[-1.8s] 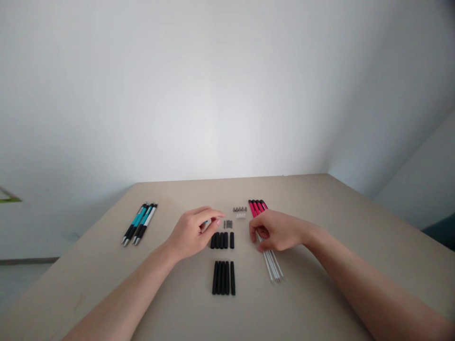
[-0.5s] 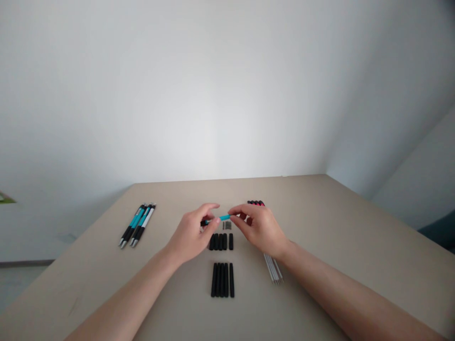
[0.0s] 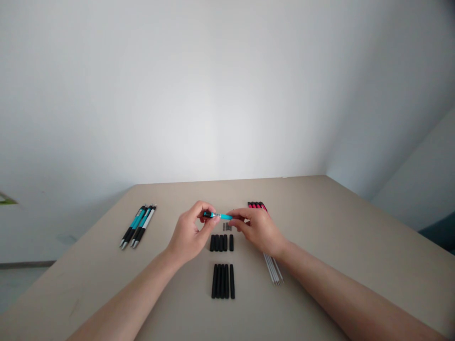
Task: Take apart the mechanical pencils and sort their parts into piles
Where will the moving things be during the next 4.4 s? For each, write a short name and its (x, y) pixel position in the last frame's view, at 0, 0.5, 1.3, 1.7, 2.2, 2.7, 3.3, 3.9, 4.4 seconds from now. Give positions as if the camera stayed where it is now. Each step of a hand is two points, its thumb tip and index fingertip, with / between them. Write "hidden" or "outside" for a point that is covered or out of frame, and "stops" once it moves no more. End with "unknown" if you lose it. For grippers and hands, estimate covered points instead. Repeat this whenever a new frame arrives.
teal pencil barrel: (218, 216) (212, 209) (218, 217) (217, 215) (217, 214) (217, 215) (224, 220) (274, 211) (274, 213)
small white plastic insert: hidden (239, 205) (244, 204) (248, 211) (245, 217) stops
left hand: (216, 218)/(214, 216) (209, 212)/(206, 210) (217, 218)/(215, 217) (215, 216)/(214, 216) (215, 216)/(213, 214) (215, 216)/(214, 215) (222, 225)/(224, 218) (212, 218)/(217, 203) (212, 218)/(216, 205)
right hand: (231, 222)/(224, 219) (243, 208)/(238, 208) (247, 206)/(244, 209) (250, 210)/(246, 212) (249, 215)/(245, 217) (249, 215)/(245, 216) (236, 218)/(231, 222) (277, 208)/(279, 212) (277, 209)/(276, 212)

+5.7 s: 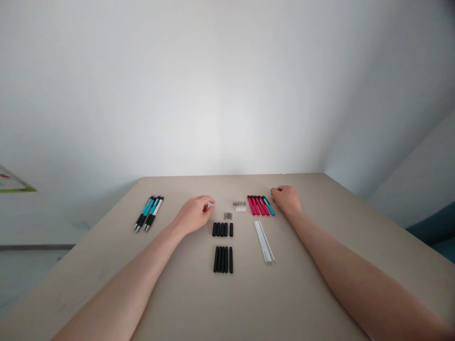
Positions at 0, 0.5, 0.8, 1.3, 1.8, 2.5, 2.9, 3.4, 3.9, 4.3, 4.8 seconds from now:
left hand: (211, 208)/(215, 206) (204, 205)/(206, 207) (200, 215)/(203, 218) (196, 211)/(199, 214) (193, 200)/(195, 204) (194, 199)/(195, 203) (195, 202)/(196, 207) (191, 208)/(196, 211) (171, 229)/(178, 228) (169, 230)/(177, 229) (156, 229)/(151, 220)
right hand: (275, 193)/(272, 196) (274, 192)/(273, 196) (274, 193)/(273, 197) (273, 191)/(272, 195) (273, 189)/(271, 193) (273, 189)/(270, 194) (272, 188)/(271, 195) (279, 188)/(276, 196) (291, 193)/(285, 199) (288, 194)/(283, 200) (283, 196)/(279, 201)

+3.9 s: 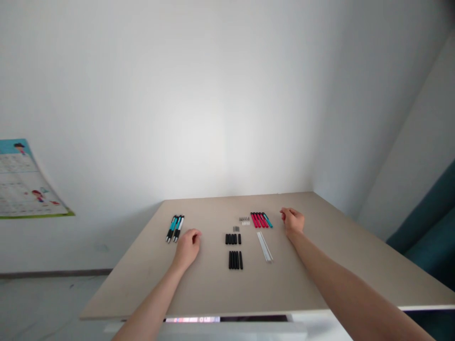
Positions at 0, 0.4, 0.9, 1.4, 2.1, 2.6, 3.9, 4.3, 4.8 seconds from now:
white mechanical pencil: (179, 227) (179, 227) (179, 227) (180, 227) (184, 226) (242, 218) (236, 213) stops
silver cone tip: (175, 241) (175, 241) hidden hidden hidden hidden (222, 213) hidden hidden
black rubber grip: (177, 235) (177, 235) hidden hidden hidden hidden (229, 213) (230, 214) (226, 213)
left hand: (196, 238)/(201, 238) (195, 239)/(201, 238) (186, 237)/(182, 231) (181, 230)/(176, 231) (182, 226)/(179, 228) (237, 214)/(239, 217) (228, 212)/(227, 212) (225, 210)/(222, 220) (220, 206)/(217, 219)
right hand: (283, 209)/(280, 214) (282, 210)/(279, 215) (279, 211)/(276, 216) (272, 209)/(271, 215) (272, 208)/(271, 214) (272, 203)/(269, 210) (253, 206)/(257, 220) (254, 206)/(259, 220) (251, 210)/(252, 221)

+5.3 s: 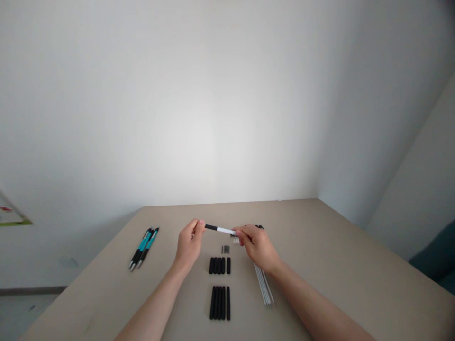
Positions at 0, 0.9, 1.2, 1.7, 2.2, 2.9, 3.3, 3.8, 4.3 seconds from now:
white mechanical pencil: (220, 229) (218, 244) (217, 246) (217, 250) (216, 246) (216, 246) (213, 242) stops
silver cone tip: hidden (230, 240) (230, 243) (229, 244) (231, 242) (230, 241) (246, 221) (247, 226) (245, 230)
black rubber grip: (211, 227) (225, 241) (224, 243) (222, 247) (223, 243) (223, 243) (220, 237) stops
left hand: (204, 220)/(201, 236) (227, 243)/(232, 236) (227, 246)/(231, 248) (229, 247)/(229, 254) (228, 246)/(231, 247) (228, 245)/(231, 246) (222, 239)/(231, 233) stops
right hand: (238, 230)/(235, 241) (232, 237)/(239, 254) (232, 241)/(239, 257) (231, 243)/(234, 255) (232, 239)/(237, 253) (231, 240)/(237, 252) (250, 223)/(244, 224) (251, 228)/(247, 227) (250, 230)/(245, 231)

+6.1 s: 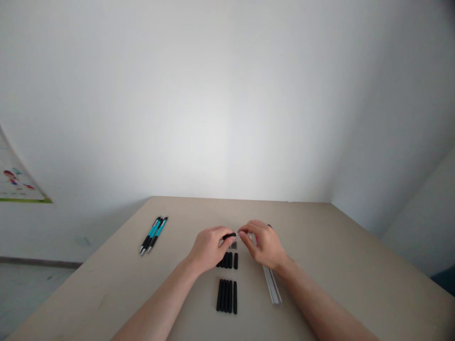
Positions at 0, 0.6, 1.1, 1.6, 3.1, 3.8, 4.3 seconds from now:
black rubber grip: (229, 235) (237, 239) (237, 239) (236, 237) (238, 239) (237, 240) (246, 232)
left hand: (233, 238)/(235, 239) (234, 242)/(234, 245) (234, 240)/(230, 250) (233, 240)/(229, 249) (233, 241)/(230, 248) (232, 241)/(231, 246) (230, 237)/(229, 242)
right hand: (243, 232)/(241, 235) (240, 233)/(246, 248) (240, 233)/(242, 246) (240, 235)/(239, 242) (240, 236)/(242, 250) (238, 238)/(243, 249) (247, 235)/(245, 234)

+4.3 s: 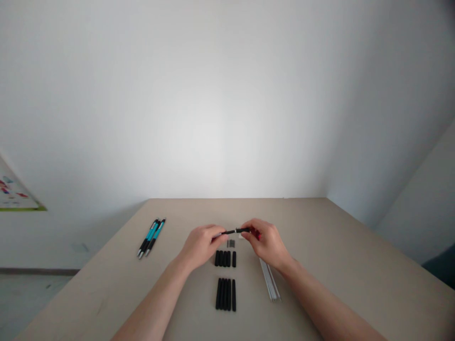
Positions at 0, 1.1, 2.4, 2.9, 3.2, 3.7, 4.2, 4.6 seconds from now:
white mechanical pencil: (220, 235) (221, 236) (219, 233) (218, 233) (218, 233) (218, 234) (212, 237) (213, 244)
black rubber grip: (243, 230) (238, 241) (240, 257) (238, 256) (236, 258) stops
left hand: (227, 236)/(226, 240) (229, 237)/(226, 244) (225, 235)/(221, 243) (224, 234)/(220, 243) (224, 233)/(220, 242) (224, 234)/(222, 242) (217, 239)/(213, 246) (216, 247)/(214, 253)
right hand: (244, 233)/(242, 232) (235, 244)/(233, 242) (240, 247)/(240, 250) (243, 264)/(238, 252) (240, 266)/(237, 254) stops

